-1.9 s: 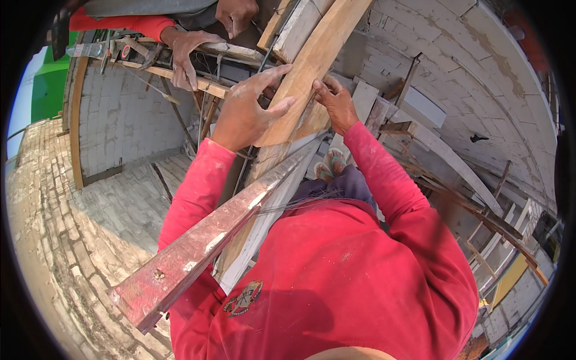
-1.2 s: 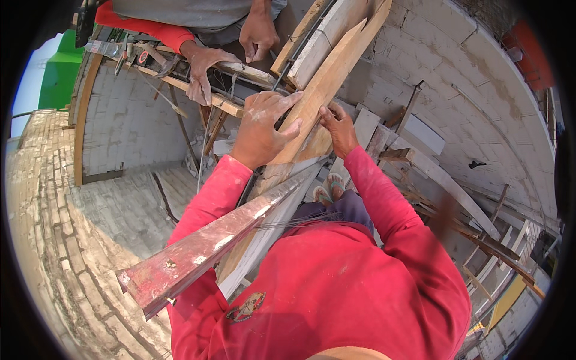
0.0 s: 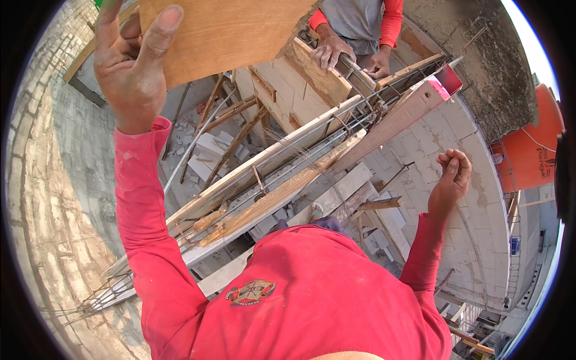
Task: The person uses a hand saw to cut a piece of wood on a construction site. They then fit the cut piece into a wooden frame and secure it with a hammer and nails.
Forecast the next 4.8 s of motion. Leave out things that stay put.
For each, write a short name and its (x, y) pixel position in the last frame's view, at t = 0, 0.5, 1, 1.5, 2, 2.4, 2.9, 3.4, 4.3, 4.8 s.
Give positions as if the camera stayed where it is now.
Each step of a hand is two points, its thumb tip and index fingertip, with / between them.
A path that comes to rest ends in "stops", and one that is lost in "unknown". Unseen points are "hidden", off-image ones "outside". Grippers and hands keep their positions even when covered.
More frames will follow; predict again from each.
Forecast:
long wooden board with a split end: (229, 31) (56, 169) (68, 232) (87, 217) (79, 230) (114, 243) (127, 246) stops
hand saw with orange handle: hidden hidden hidden hidden outside (280, 30) (213, 92) (149, 239) (167, 278) (169, 277)
left hand: (168, 14)/outside (58, 223)/(46, 216) (83, 270)/(72, 267) (101, 262)/(94, 256) (100, 290)/(86, 281) (138, 292)/(127, 280) (157, 290)/(150, 273) stops
right hand: (454, 162)/(453, 153) (345, 248)/(346, 247) (335, 237)/(334, 237) (323, 245)/(321, 245) (348, 74)/(339, 68) outside (274, 70)/(270, 50) (168, 268)/(154, 245) (189, 295)/(169, 276) (198, 292)/(177, 276)

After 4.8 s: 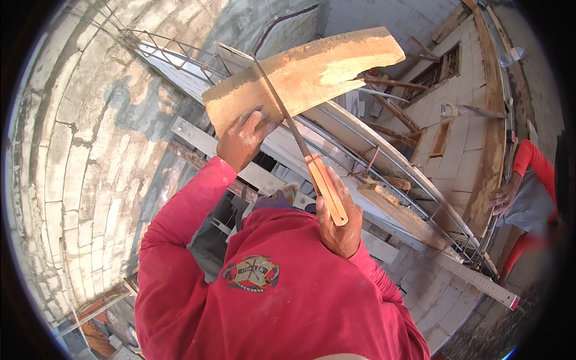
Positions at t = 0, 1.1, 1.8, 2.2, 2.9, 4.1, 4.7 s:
hand saw with orange handle: (306, 153) (307, 159) (308, 157) (307, 156) (311, 154) (300, 136) (308, 156)
left hand: (256, 133)/(281, 118) (264, 129)/(274, 112) (251, 69)/(238, 71) (250, 68)/(238, 72) (251, 67)/(238, 72) (244, 68)/(240, 70) (245, 67)/(239, 74)
right hand: (319, 204)/(331, 172) (323, 210)/(336, 178) (322, 207)/(337, 172) (321, 207)/(333, 173) (324, 195)/(340, 157) (315, 191)/(326, 158) (318, 191)/(328, 158)

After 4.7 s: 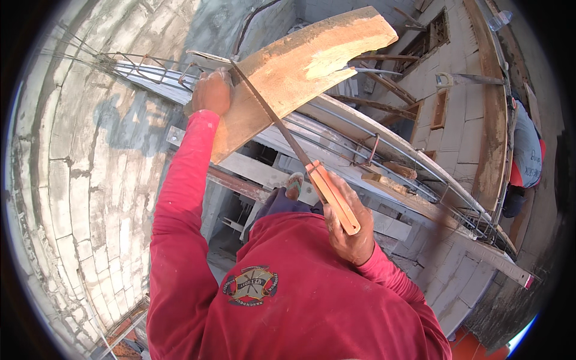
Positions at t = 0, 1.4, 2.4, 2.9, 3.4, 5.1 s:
long wooden board with a split end: (290, 72) (288, 69) (287, 53) outside (457, 265) (321, 222)
hand saw with orange handle: (304, 159) (285, 128) (295, 148) (495, 243) (382, 359) (278, 253)
left hand: (224, 71)/(219, 79) (222, 70)/(218, 78) (210, 77)/(209, 81) outside (464, 250)/(466, 224) (302, 229)/(302, 227)
right hand: (319, 198)/(325, 162) (311, 185)/(318, 151) (309, 202)/(319, 165) (438, 279)/(474, 300) outside (267, 256)/(266, 257)

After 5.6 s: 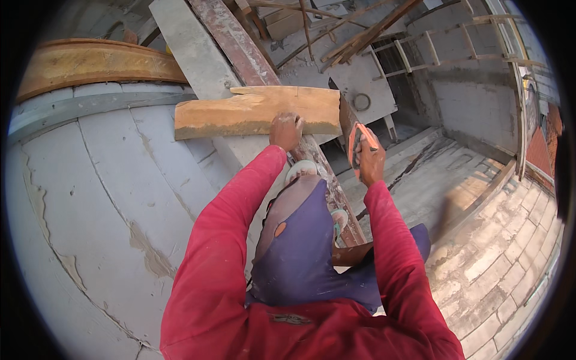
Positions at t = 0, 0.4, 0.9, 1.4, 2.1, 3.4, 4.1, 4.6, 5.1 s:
long wooden board with a split end: (256, 112) (262, 107) (263, 101) (261, 98) stops
hand saw with orange handle: (355, 130) (353, 94) (312, 111) (310, 123) (311, 129) (315, 134) (296, 73) (305, 102) (296, 74)
left hand: (304, 128)/(295, 121) (281, 89)/(267, 77) (283, 74)/(268, 67) (283, 73)/(272, 67) (282, 72)/(271, 67) stops
right hand: (364, 134)/(363, 126) (356, 117)/(365, 105) (315, 139)/(326, 122) (314, 157)/(326, 137) (315, 165)/(326, 144) (320, 166)/(329, 147) (300, 105)/(307, 94) (312, 134)/(320, 118) (309, 107)/(315, 90)

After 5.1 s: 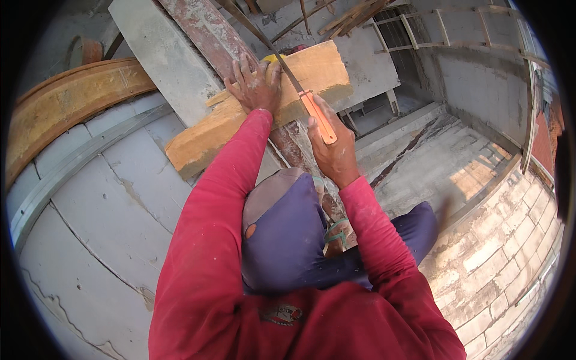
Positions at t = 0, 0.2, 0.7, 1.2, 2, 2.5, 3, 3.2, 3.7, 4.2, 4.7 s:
hand saw with orange handle: (300, 90) (331, 159) (326, 152) (322, 135) (334, 163) (327, 151) (326, 151) (306, 102) (314, 114) (317, 120) (318, 124)
right hand: (318, 137)/(325, 112) (340, 192)/(347, 168) (337, 182)/(341, 159) (333, 166)/(339, 145) (341, 191)/(347, 169) (339, 184)/(347, 159) (337, 184)/(344, 160) (322, 146)/(328, 124) (330, 157)/(337, 135) (331, 161)/(337, 138) (332, 164)/(339, 141)

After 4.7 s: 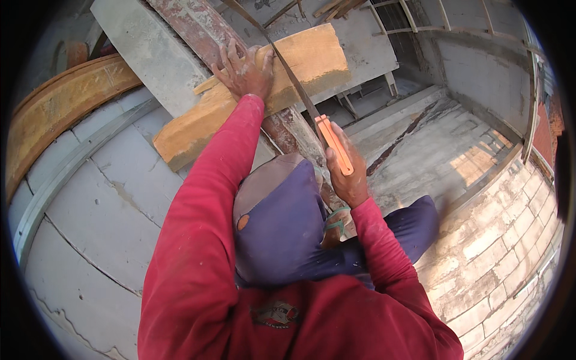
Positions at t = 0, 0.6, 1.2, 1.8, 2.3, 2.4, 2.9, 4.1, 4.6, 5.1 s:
long wooden board with a split end: (248, 93) (250, 93) (250, 94) (250, 93) (249, 94) (250, 94) (250, 94) (253, 88) (252, 86) (214, 113)
hand saw with orange handle: (313, 112) (340, 161) (331, 138) (310, 98) (311, 97) (314, 108) (318, 112) (347, 139) (325, 116) (341, 138)
left hand: (271, 52)/(257, 47) (270, 52)/(256, 47) (270, 53)/(256, 48) (267, 51)/(253, 46) (268, 52)/(254, 47) (269, 52)/(256, 47) (265, 50)/(252, 46) (286, 36)/(265, 34) (285, 37)/(264, 35) (280, 34)/(263, 33)
right hand: (329, 156)/(336, 130) (348, 191)/(356, 163) (344, 169)/(351, 141) (329, 136)/(333, 111) (332, 139)/(336, 115) (333, 148)/(339, 121) (336, 150)/(341, 125) (363, 176)/(369, 147) (344, 153)/(347, 124) (355, 167)/(358, 142)

